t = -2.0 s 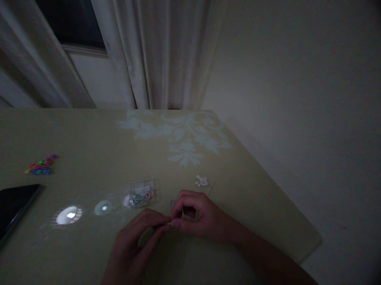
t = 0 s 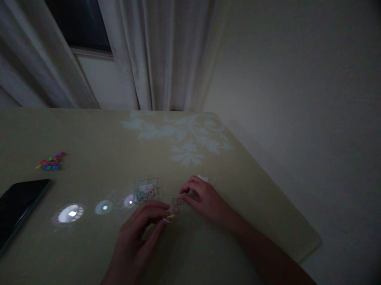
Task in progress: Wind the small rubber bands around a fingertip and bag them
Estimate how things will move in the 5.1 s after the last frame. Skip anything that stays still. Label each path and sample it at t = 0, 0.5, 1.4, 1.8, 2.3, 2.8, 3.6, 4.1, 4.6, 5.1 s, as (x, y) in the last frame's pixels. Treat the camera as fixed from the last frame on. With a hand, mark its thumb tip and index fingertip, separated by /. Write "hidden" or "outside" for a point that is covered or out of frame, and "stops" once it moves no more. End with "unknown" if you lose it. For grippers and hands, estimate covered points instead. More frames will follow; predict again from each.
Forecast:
bunch of yellow rubber bands: (169, 218) (171, 219) (171, 220) (171, 219) (130, 191) (142, 181) stops
bunch of pink rubber bands: (177, 203) (177, 203) (177, 203) (177, 203) (177, 203) (177, 203) (174, 204) (175, 206) (169, 210) (159, 211)
left hand: (164, 218)/(169, 218) (167, 218)/(173, 215) (167, 219)/(172, 216) (166, 219)/(173, 216) (134, 183)/(137, 182) (136, 185)/(143, 178) (156, 212)/(162, 216) (151, 215)/(158, 218) (157, 216)/(170, 207) (158, 211)/(163, 207)
right hand: (180, 198)/(179, 196) (191, 196)/(191, 197) (180, 202)/(182, 201) (169, 219)/(174, 216) (177, 198)/(176, 194) (181, 196)/(179, 197) (172, 203)/(174, 202) (174, 204)/(175, 206) (165, 214)/(172, 212) (191, 186)/(190, 185)

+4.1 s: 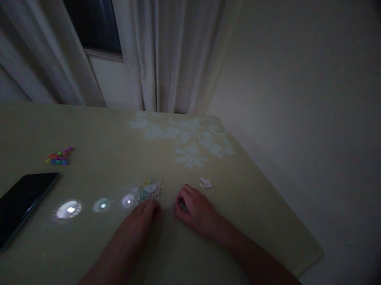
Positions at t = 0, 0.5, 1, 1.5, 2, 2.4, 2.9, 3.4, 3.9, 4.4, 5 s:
clear plastic box: (150, 189) (150, 189) (150, 189) (150, 189) (150, 189) (150, 189) (150, 189) (150, 189) (158, 199) (166, 215) (166, 211)
clear lid with white print: (207, 184) (207, 184) (207, 184) (207, 184) (207, 184) (207, 184) (207, 184) (205, 182) (190, 192) (171, 207) (170, 202)
bunch of yellow rubber bands: (146, 181) (146, 181) (146, 181) (146, 181) (146, 181) (146, 181) (146, 181) (151, 186) (155, 190) hidden hidden
bunch of pink rubber bands: (177, 207) (173, 210) (163, 211) (160, 208) (160, 208) (166, 215) (166, 209) (156, 179) (165, 191) hidden hidden
bunch of green rubber bands: (143, 195) (143, 195) (143, 195) (143, 195) (143, 195) (143, 195) (147, 199) (150, 202) (152, 205) hidden hidden
left hand: (153, 215)/(159, 218) (159, 216)/(173, 208) (161, 210)/(166, 207) (156, 207)/(162, 203) (157, 208)/(162, 204) (162, 212)/(170, 211) (159, 205)/(168, 205) (145, 180)/(160, 175) (153, 209)/(154, 180) (168, 218)/(172, 194) (166, 218)/(173, 200)
right hand: (176, 206)/(177, 207) (168, 214)/(174, 213) (193, 188)/(192, 188) (195, 196)/(196, 199) (176, 216)/(179, 210) (176, 215)/(179, 214) (177, 203)/(173, 203) (198, 182)/(199, 171) (189, 204)/(185, 185) (172, 225)/(166, 208) (166, 217)/(162, 204)

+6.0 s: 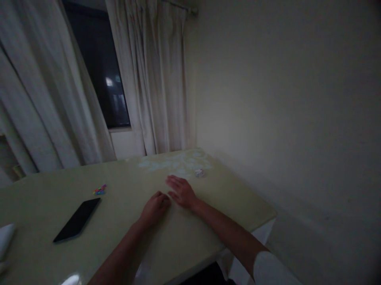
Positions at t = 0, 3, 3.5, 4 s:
right hand: (169, 193)/(165, 184) (114, 212)/(116, 212) (123, 217)/(126, 208) (145, 192)/(151, 180)

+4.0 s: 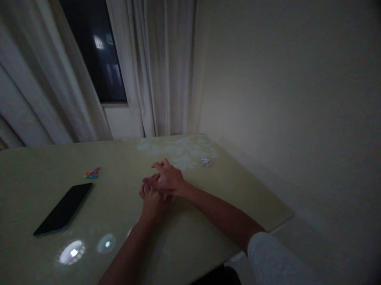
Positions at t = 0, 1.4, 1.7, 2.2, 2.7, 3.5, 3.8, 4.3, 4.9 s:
clear plastic box: (206, 164) (175, 198) (176, 202) (165, 188) (163, 185) (148, 184) (156, 184) stops
clear lid with white print: (206, 162) (177, 195) (178, 199) (189, 174) (196, 172) stops
bunch of green rubber bands: hidden hidden hidden (164, 196) (164, 197) (164, 198) (172, 207) hidden hidden
left hand: (172, 187)/(169, 177) (167, 215)/(170, 192) (169, 217)/(172, 196) (162, 201)/(162, 183) (156, 200)/(171, 185) (146, 190)/(140, 176) (155, 194)/(151, 179) (173, 205)/(175, 204) (171, 211)/(173, 201)
right hand: (146, 181)/(152, 167) (184, 210)/(174, 187) (186, 216)/(175, 193) (192, 183)/(191, 168) (198, 180)/(194, 166) (164, 212)/(157, 192) (173, 211)/(165, 206) (175, 204)/(173, 204) (172, 209)/(170, 205)

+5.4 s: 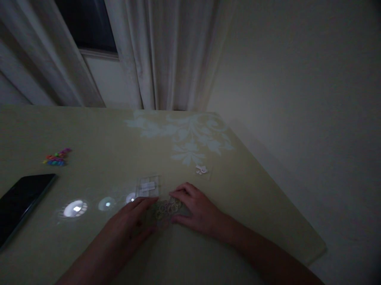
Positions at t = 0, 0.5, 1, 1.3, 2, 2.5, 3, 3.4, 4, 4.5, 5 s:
left hand: (151, 221)/(160, 201) (154, 210)/(166, 195) (162, 216)/(171, 209) (156, 209)/(167, 198) (153, 233)/(164, 207) (165, 207)/(172, 204) (152, 242)/(164, 204) (161, 207)/(168, 207) (155, 210)/(163, 202) (151, 205)/(154, 205) (155, 212)/(163, 209)
right hand: (170, 222)/(168, 199) (177, 201)/(167, 198) (165, 218)/(163, 215) (182, 203)/(168, 200) (170, 223)/(169, 197) (175, 204)/(171, 205) (173, 237)/(168, 203) (170, 209)/(169, 208) (173, 210)/(172, 200) (167, 215)/(168, 209) (169, 213)/(169, 212)

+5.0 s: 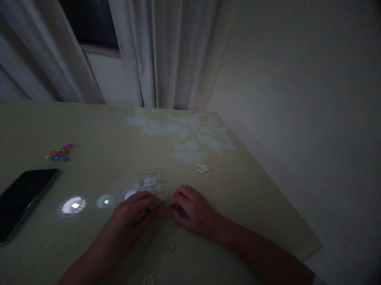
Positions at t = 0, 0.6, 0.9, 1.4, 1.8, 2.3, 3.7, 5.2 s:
bunch of green rubber bands: (163, 205) (156, 198) (159, 212) (162, 208) (150, 198) (155, 204) (157, 204) (153, 196)
left hand: (157, 208)/(164, 205) (155, 197)/(157, 198) (162, 205)/(156, 211) (158, 208)/(164, 207) (151, 195)/(151, 194) (157, 202)/(155, 204) (157, 204)/(162, 199) (146, 198)/(153, 192)
right hand: (171, 210)/(170, 208) (171, 244)/(172, 236) (174, 234)/(175, 229) (171, 207)/(171, 205) (167, 203)/(166, 201) (162, 200)/(163, 199) (161, 208)/(164, 204) (158, 198)/(162, 199)

